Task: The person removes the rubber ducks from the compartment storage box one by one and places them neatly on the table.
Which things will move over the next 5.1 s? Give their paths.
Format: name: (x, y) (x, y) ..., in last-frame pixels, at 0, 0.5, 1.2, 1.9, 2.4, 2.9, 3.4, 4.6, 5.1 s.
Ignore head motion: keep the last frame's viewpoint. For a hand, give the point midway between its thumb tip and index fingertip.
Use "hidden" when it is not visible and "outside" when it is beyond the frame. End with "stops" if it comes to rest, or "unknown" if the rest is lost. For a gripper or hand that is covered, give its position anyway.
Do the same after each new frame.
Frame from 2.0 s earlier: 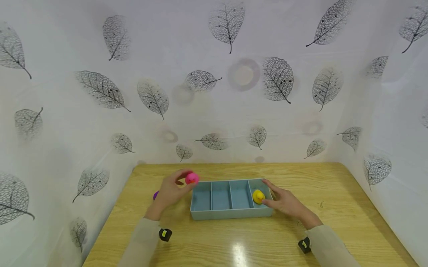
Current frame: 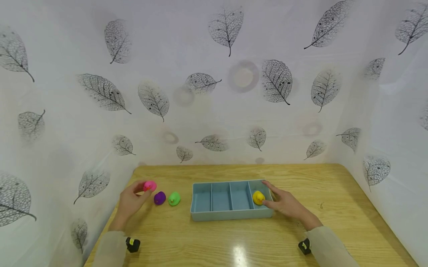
pink rubber duck: (150, 186) (147, 189) (147, 195) stops
left hand: (150, 186) (146, 189) (146, 196) (145, 200) (144, 200) (144, 198) (144, 181) (218, 177) (239, 184)

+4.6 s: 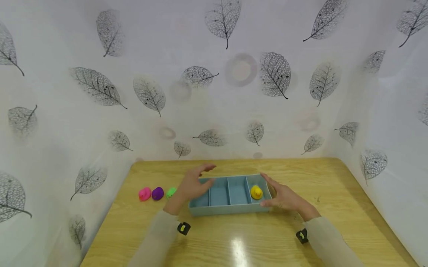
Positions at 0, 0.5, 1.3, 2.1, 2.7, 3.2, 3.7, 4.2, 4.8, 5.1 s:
yellow rubber duck: (256, 192) (256, 192) (256, 192) (256, 192) (257, 192) (257, 191) (257, 190) (258, 191) (256, 184) (252, 182)
left hand: (215, 173) (237, 179) (253, 187) (259, 190) (259, 191) (259, 192) (259, 191) (260, 192) (258, 186) (255, 181)

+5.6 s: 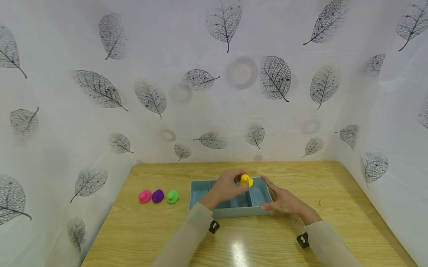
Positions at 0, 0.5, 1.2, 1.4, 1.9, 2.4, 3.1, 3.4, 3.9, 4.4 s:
yellow rubber duck: (247, 181) (236, 179) (215, 177) (210, 177) (198, 176) (184, 176) (164, 178) (156, 181) (144, 183) (136, 185)
left hand: (249, 183) (238, 179) (216, 178) (211, 177) (199, 176) (185, 176) (164, 178) (154, 181) (143, 182) (135, 184)

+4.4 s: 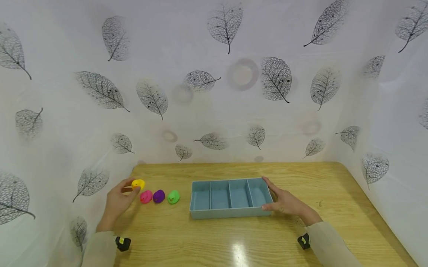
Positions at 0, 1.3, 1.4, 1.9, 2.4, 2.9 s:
yellow rubber duck: (138, 185) (133, 194) stops
left hand: (137, 184) (131, 193) stops

